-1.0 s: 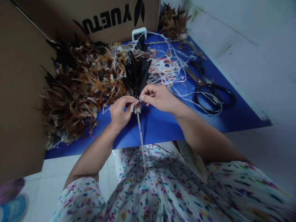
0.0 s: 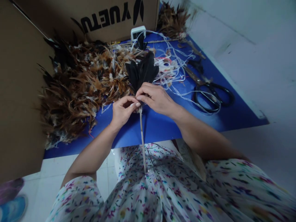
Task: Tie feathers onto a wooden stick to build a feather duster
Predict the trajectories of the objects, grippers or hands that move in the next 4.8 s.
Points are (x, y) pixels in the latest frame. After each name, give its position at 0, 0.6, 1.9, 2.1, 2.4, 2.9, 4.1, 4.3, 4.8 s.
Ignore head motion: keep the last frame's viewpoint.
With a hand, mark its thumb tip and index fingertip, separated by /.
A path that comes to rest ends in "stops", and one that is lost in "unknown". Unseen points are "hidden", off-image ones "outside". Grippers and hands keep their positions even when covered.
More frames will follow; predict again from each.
left hand: (142, 103)/(138, 104) (134, 97)/(128, 99) (139, 101)/(134, 101) (141, 102)/(137, 102) (141, 104)/(138, 105) (140, 102)/(136, 104) (141, 105)/(135, 105) (139, 106)/(137, 107) (136, 105)/(138, 107)
right hand: (137, 97)/(137, 100) (136, 93)/(141, 94) (139, 97)/(140, 99) (138, 98)/(139, 101) (136, 98)/(137, 102) (140, 97)/(136, 99) (139, 101)/(137, 102) (141, 101)/(136, 101) (141, 101)/(139, 100)

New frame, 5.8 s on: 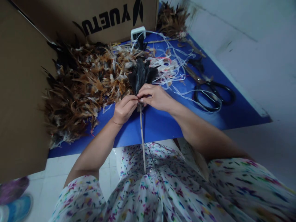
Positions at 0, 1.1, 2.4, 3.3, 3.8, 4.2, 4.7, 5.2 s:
wooden stick with black feathers: (140, 94) (140, 95) (144, 96) (140, 96) (139, 95) (138, 94) (123, 84) (123, 87)
red string: hidden (141, 102) (174, 112) (174, 113) (173, 113) (174, 114) (167, 95) (167, 95)
left hand: (139, 103)/(137, 103) (137, 102)/(137, 103) (139, 103)/(135, 105) (141, 104)/(137, 101) (139, 101)/(136, 102) (137, 99)/(132, 101) (122, 91)/(118, 96) (121, 89)/(130, 90)
right hand: (140, 100)/(136, 101) (144, 101)/(144, 102) (152, 103)/(153, 105) (145, 103)/(144, 104) (143, 103)/(143, 105) (143, 101)/(142, 103) (127, 117)/(131, 117) (128, 117)/(128, 118)

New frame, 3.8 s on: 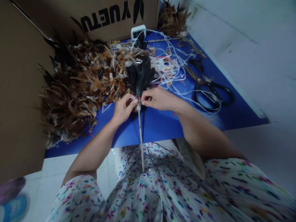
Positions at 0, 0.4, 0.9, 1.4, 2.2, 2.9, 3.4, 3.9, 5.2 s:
wooden stick with black feathers: (139, 95) (138, 93) (123, 83) (123, 86) hidden hidden (91, 82) (98, 83) (116, 87)
red string: (173, 113) (174, 114) (166, 95) stops
left hand: (139, 101)/(135, 102) (137, 98)/(132, 101) (122, 90)/(118, 95) (120, 88)/(130, 90) unknown
right hand: (143, 103)/(143, 104) (143, 101)/(142, 102) (126, 117)/(130, 116) (128, 117)/(127, 118) (134, 105)/(133, 105) (133, 96)/(131, 95) (123, 79)/(121, 79) (128, 80)/(133, 77) (135, 81)/(142, 77)

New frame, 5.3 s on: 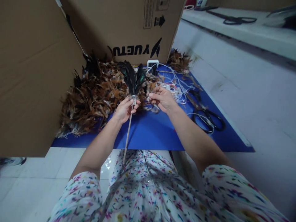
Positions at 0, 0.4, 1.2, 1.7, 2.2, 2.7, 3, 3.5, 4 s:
wooden stick with black feathers: (134, 96) (136, 97) (140, 98) (142, 98) (141, 97) (142, 97) (143, 97) (141, 98) (131, 94)
brown feather tuft: (149, 90) (145, 95) (146, 97) (146, 96) (143, 96) (144, 96) (145, 96) (144, 96) (132, 89)
left hand: (135, 100)/(136, 99) (140, 101)/(139, 101) (143, 103)/(142, 104) (147, 105)/(144, 107) (145, 103)/(143, 103) (146, 104)/(143, 102) (145, 103)/(142, 103) (145, 103)/(143, 105) (134, 96)/(132, 100)
right hand: (148, 96)/(153, 91) (141, 100)/(143, 101) (141, 104)/(143, 103) (141, 104)/(144, 105) (139, 102)/(144, 104) (140, 101)/(143, 101) (140, 102)/(143, 102) (143, 97)/(146, 100) (150, 107)/(149, 107)

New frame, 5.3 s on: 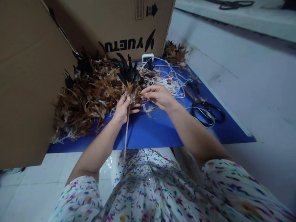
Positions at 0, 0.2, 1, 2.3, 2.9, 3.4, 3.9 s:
wooden stick with black feathers: (129, 94) (130, 93) (134, 95) (136, 95) (140, 95) stops
brown feather tuft: (129, 89) (131, 90) (132, 91) (133, 91) (137, 92) hidden hidden
brown feather tuft: (138, 94) (138, 97) (146, 91) (143, 91) (147, 92) stops
left hand: (133, 95)/(132, 97) (135, 96)/(133, 98) (137, 98)/(137, 99) (139, 100)/(137, 104) (143, 103)/(139, 102) (141, 104)/(141, 108) (139, 105)/(139, 109)
right hand: (144, 96)/(142, 93) (141, 99)/(141, 90) (138, 95)/(141, 99) (132, 99)/(139, 102) (135, 100)/(138, 103) (135, 102)/(140, 103) (136, 101)/(140, 104)

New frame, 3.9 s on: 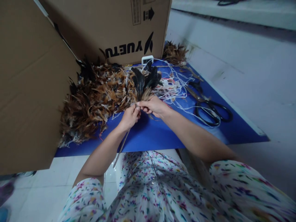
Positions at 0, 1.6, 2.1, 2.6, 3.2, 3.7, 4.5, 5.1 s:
wooden stick with black feathers: (142, 99) hidden hidden hidden (134, 99) (139, 96) stops
brown feather tuft: (147, 94) hidden hidden hidden (133, 93) (137, 91) (137, 91) hidden
brown feather tuft: hidden hidden (93, 117) (93, 94) (146, 90) (148, 91) (146, 94) (143, 96)
right hand: (137, 104)/(141, 106) (104, 118)/(104, 118) (100, 119)/(101, 119) (91, 104)/(98, 101) (138, 97)/(144, 98) (138, 100)/(142, 102) (139, 103)/(142, 105) (137, 103)/(142, 104)

